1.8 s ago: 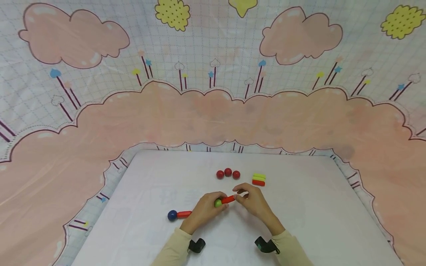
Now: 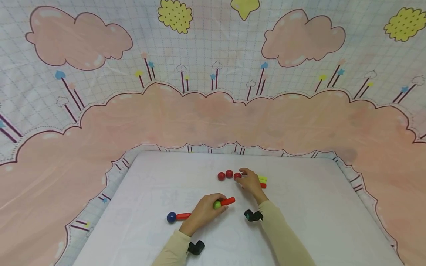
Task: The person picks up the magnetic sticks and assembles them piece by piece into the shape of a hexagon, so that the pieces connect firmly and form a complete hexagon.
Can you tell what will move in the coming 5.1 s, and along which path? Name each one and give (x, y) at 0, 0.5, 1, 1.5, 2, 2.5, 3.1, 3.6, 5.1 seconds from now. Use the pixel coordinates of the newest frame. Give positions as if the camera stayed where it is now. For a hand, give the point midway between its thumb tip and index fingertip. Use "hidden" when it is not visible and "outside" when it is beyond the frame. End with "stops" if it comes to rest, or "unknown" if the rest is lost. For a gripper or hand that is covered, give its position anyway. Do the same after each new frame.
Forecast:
magnetic stick-and-ball chain: (218, 205) (218, 205) (218, 204) (218, 205) (217, 204) (217, 204) (217, 203) (218, 204) (187, 216)
red magnetic ball: (238, 177) (238, 176) (239, 175) (241, 175) (240, 181) (241, 190) (240, 196) (237, 197) (231, 199)
right hand: (233, 175) (233, 175) (233, 173) (235, 174) (235, 180) (236, 190) (235, 196) (233, 197) (248, 188)

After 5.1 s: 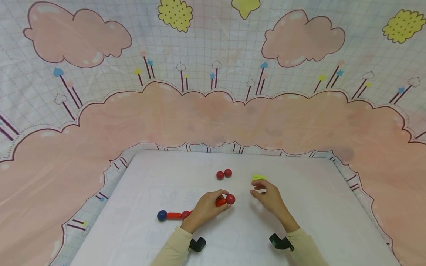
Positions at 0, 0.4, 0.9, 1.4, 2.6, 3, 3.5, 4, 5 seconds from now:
red magnetic stick: (256, 183) (256, 183) (258, 184) (259, 184) (257, 186) (255, 186) (250, 190) (245, 194) (240, 197)
right hand: (247, 188) (252, 186) (254, 186) (256, 186) (256, 187) (254, 186) (249, 190) (244, 193) (239, 196)

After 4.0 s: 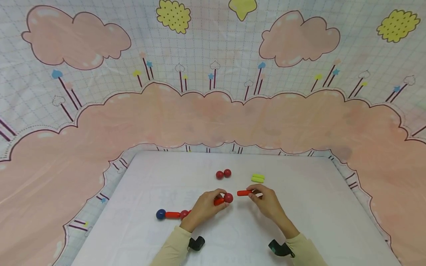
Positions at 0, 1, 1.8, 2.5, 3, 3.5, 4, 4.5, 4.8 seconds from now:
red magnetic ball: (228, 198) (228, 198) (221, 203) stops
red magnetic stick: (244, 193) (239, 196) (230, 200) stops
right hand: (244, 192) (238, 195) (230, 198) (231, 178) (228, 173) (224, 172) stops

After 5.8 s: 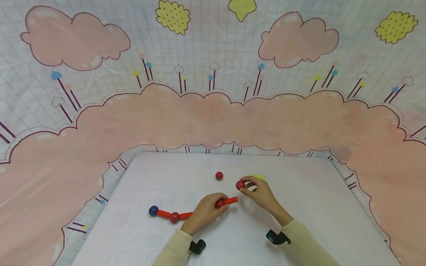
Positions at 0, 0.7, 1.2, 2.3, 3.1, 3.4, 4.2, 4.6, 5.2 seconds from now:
red magnetic ball: (240, 185) (243, 195) (242, 197) stops
yellow-green magnetic stick: (260, 181) (260, 181) (260, 181) (260, 181) (257, 181) (257, 182) (257, 187) (257, 188) (255, 191)
right hand: (235, 185) (239, 195) (237, 196) (256, 185) (256, 182) (256, 184) (257, 188) (258, 189) (255, 192)

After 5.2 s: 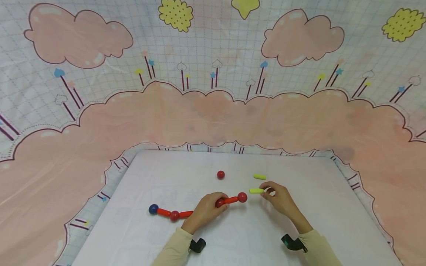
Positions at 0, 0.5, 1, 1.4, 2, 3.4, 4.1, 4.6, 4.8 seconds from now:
magnetic stick-and-ball chain: (186, 214) (186, 214) (187, 214) (187, 214) (214, 201) (207, 206) (206, 202) stops
red magnetic ball: (220, 202) (220, 202) (220, 202) (220, 201) (223, 199) (227, 198) stops
red magnetic stick: (231, 200) (231, 200) (231, 199) (231, 199) (234, 196) stops
left hand: (224, 203) (224, 202) (224, 202) (224, 202) (216, 197) (182, 207) (177, 203) (173, 205) (175, 201)

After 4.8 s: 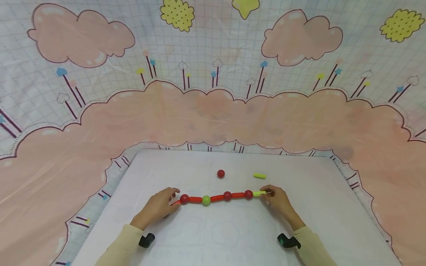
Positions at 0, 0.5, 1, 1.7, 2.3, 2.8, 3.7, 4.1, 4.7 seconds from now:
magnetic stick-and-ball chain: (206, 200) (206, 199) (203, 198) (207, 190) (205, 188) (205, 190) (201, 195) (205, 191) (210, 208)
red magnetic ball: (227, 196) (227, 195) (224, 194) (219, 190) (216, 188) (215, 189) (207, 190) (206, 189) hidden
red magnetic stick: (238, 195) (238, 195) (234, 193) (230, 191) (227, 189) (225, 189) (217, 190) (218, 190) hidden
red magnetic ball: (248, 194) (248, 194) (245, 193) (240, 192) (237, 189) (236, 189) (227, 190) stops
yellow-green magnetic stick: (259, 193) (259, 192) (256, 192) (251, 192) (247, 187) (246, 188) (238, 190) stops
left hand: (176, 200) (183, 198) (185, 199) (189, 195) (190, 195) (198, 191) (193, 198) (210, 187) (228, 186)
right hand: (257, 193) (256, 192) (253, 192) (248, 192) (244, 188) (243, 188) (235, 191) stops

